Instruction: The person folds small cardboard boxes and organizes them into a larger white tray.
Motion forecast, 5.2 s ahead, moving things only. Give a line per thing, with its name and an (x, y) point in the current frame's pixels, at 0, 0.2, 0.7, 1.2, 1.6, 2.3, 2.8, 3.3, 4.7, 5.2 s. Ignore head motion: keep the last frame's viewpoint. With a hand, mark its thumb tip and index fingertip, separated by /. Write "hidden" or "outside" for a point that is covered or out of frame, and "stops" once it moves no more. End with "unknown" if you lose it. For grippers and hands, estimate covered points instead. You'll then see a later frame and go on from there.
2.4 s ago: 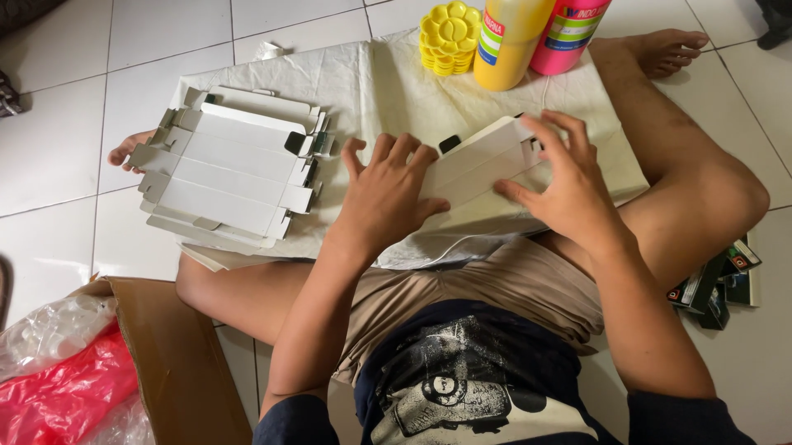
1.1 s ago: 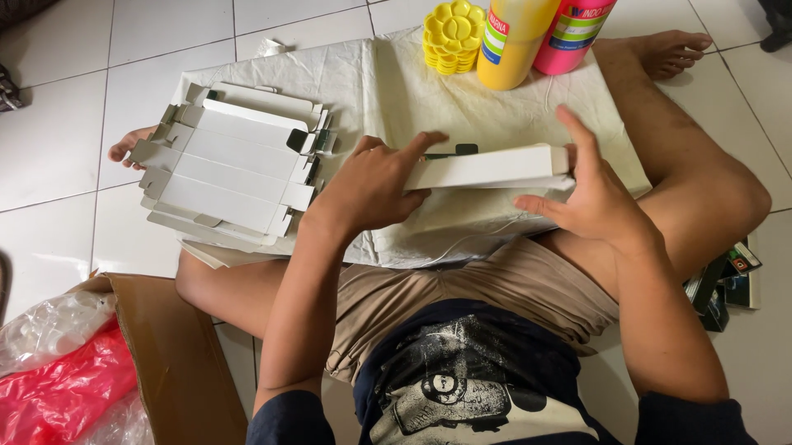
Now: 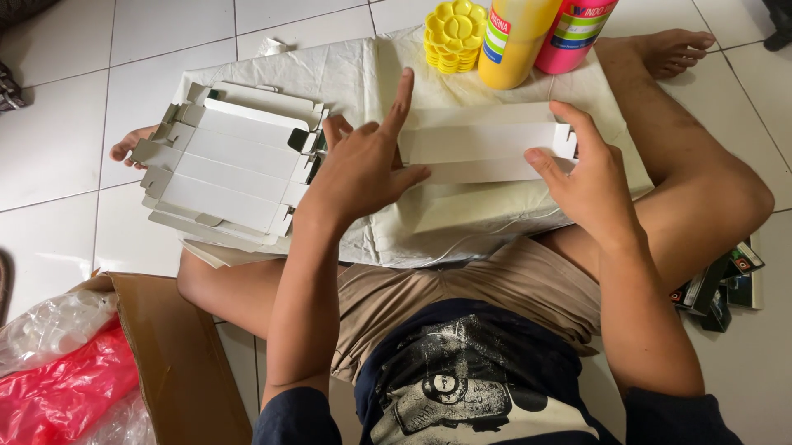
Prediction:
dark green printed cardboard box blank with white inside: (473, 146) (469, 152) (457, 158) (448, 206) (436, 185) stops
left hand: (428, 177)/(412, 76) (424, 187)/(412, 86) (463, 215)/(455, 189) (460, 194)/(454, 151) (458, 185)/(434, 134) (458, 178)/(432, 132) (457, 178)/(433, 132) (458, 178)/(434, 132) (458, 178)/(433, 132) (430, 173)/(459, 127)
right hand: (531, 153)/(551, 111) (518, 161)/(541, 111) (476, 183)/(489, 163) (471, 197)/(469, 172) (453, 130)/(454, 120) (452, 125)/(463, 139) (487, 174)/(496, 194) (505, 197)/(519, 221) (483, 191)/(492, 184) (448, 196)/(472, 160)

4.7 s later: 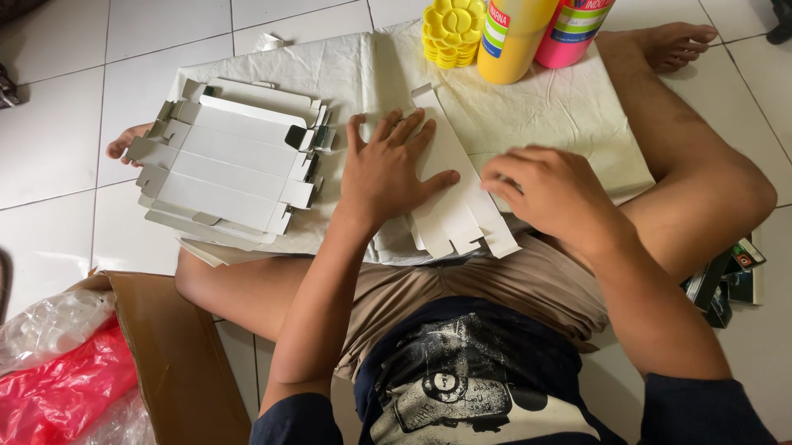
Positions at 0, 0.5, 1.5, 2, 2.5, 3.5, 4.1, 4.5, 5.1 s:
dark green printed cardboard box blank with white inside: (438, 178) (439, 178) (468, 162) (466, 157) (467, 146) (470, 148) (496, 216) (475, 196) (468, 194)
left hand: (458, 173)/(433, 126) (430, 169)/(459, 121) (456, 203)/(450, 189) (438, 193)/(447, 168) (454, 183)/(455, 188) (424, 186)/(427, 190) (471, 183)/(472, 159) (451, 161)/(429, 124) (435, 152)/(436, 115)
right hand: (484, 186)/(492, 179) (448, 192)/(472, 155) (489, 189)/(487, 186) (480, 188)/(477, 167) (470, 187)/(473, 195) (530, 186)/(524, 179) (560, 148)/(534, 151) (518, 117)/(491, 130) (500, 135)/(487, 98)

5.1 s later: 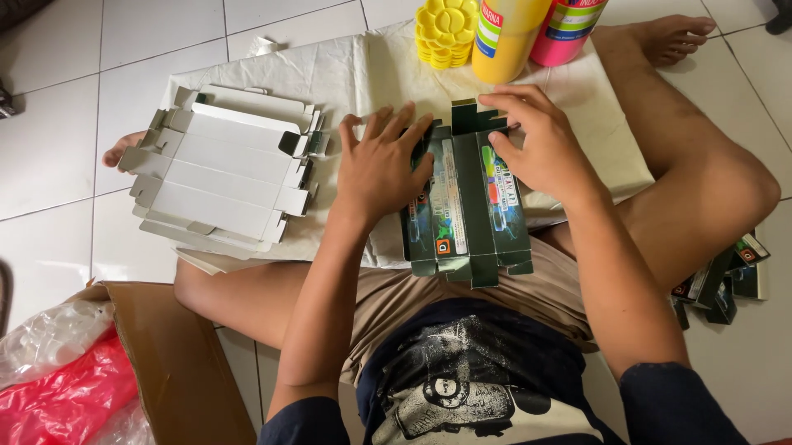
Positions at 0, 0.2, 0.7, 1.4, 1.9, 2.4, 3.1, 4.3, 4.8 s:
left hand: (429, 156)/(430, 118) (429, 156)/(429, 117) (429, 157)/(425, 121) (427, 162)/(442, 141) (459, 168)/(447, 145) (456, 168)/(455, 137) (454, 168)/(448, 141) stops
right hand: (495, 137)/(480, 100) (495, 135)/(483, 105) (492, 145)/(490, 148) (485, 156)/(483, 144) (474, 155)/(477, 140) (475, 156)/(473, 137) (473, 158)/(473, 138) (475, 159)/(469, 137) (473, 159)/(466, 139)

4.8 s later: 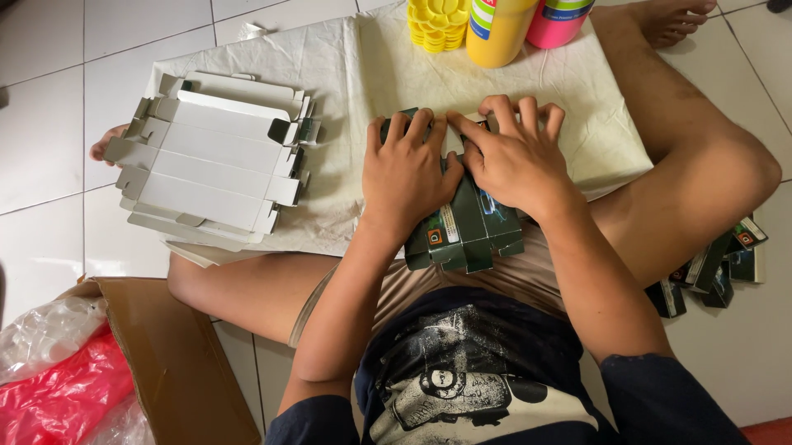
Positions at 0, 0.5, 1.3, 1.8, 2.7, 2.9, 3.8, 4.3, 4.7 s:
left hand: (451, 155)/(441, 124) (446, 140)/(441, 127) (446, 153)/(451, 125) stops
right hand: (470, 145)/(462, 124) (470, 147)/(461, 126) (474, 146)/(471, 120) (472, 141)/(478, 119) (474, 141)/(486, 117) stops

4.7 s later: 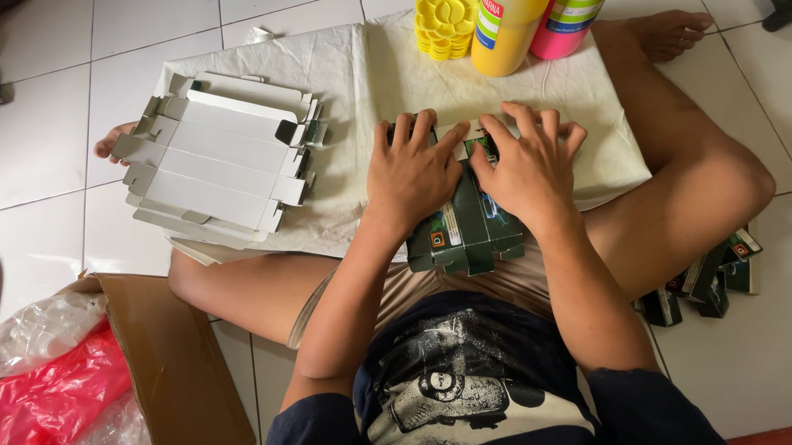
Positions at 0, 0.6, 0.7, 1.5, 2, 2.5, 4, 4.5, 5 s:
left hand: (447, 156)/(459, 129) (418, 143)/(418, 105) (413, 143)/(414, 106) (417, 151)/(416, 115) (414, 170)/(423, 151) (405, 166)/(414, 138) (424, 156)/(409, 114) (418, 161)/(409, 114) (420, 162)/(408, 110)
right hand: (477, 147)/(486, 122) (456, 145)/(469, 142) (450, 146)/(465, 135) (448, 146)/(440, 118) (446, 156)/(442, 142) (441, 153)/(442, 137) (436, 135)/(427, 110) (440, 135)/(425, 114) (440, 136)/(426, 117)

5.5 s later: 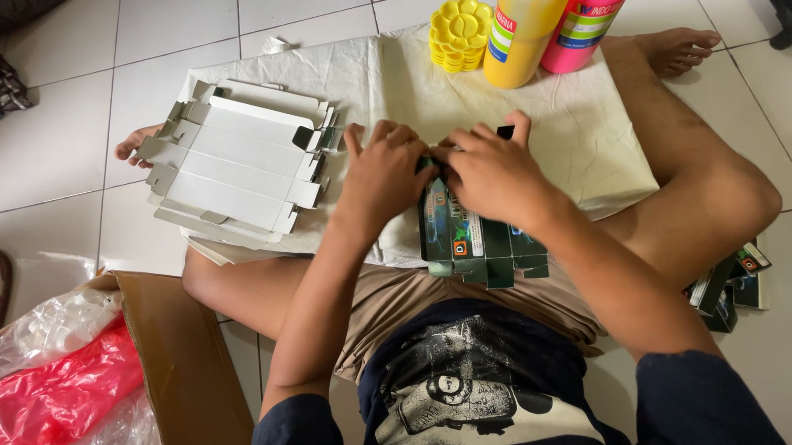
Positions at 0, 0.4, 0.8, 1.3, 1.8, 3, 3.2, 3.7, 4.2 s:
dark green printed cardboard box blank with white inside: (480, 205) (478, 207) (479, 209) (497, 219) (498, 223) (473, 201) (474, 197) (461, 194) (441, 201)
left hand: (434, 172)/(423, 158) (432, 170)/(423, 155) (431, 169)/(422, 151) (438, 182)/(426, 164) (445, 183)/(435, 179) (449, 179)/(451, 153) (483, 182)/(463, 150) (463, 179)/(496, 175) (453, 194)/(476, 189)
right hand: (451, 175)/(443, 160) (449, 181)/(441, 157) (448, 178)/(442, 152) (498, 164)/(518, 165) (521, 161)/(538, 169) (499, 162)/(505, 157) (505, 166)/(510, 155) (524, 168)/(539, 182) (483, 151)/(479, 132)

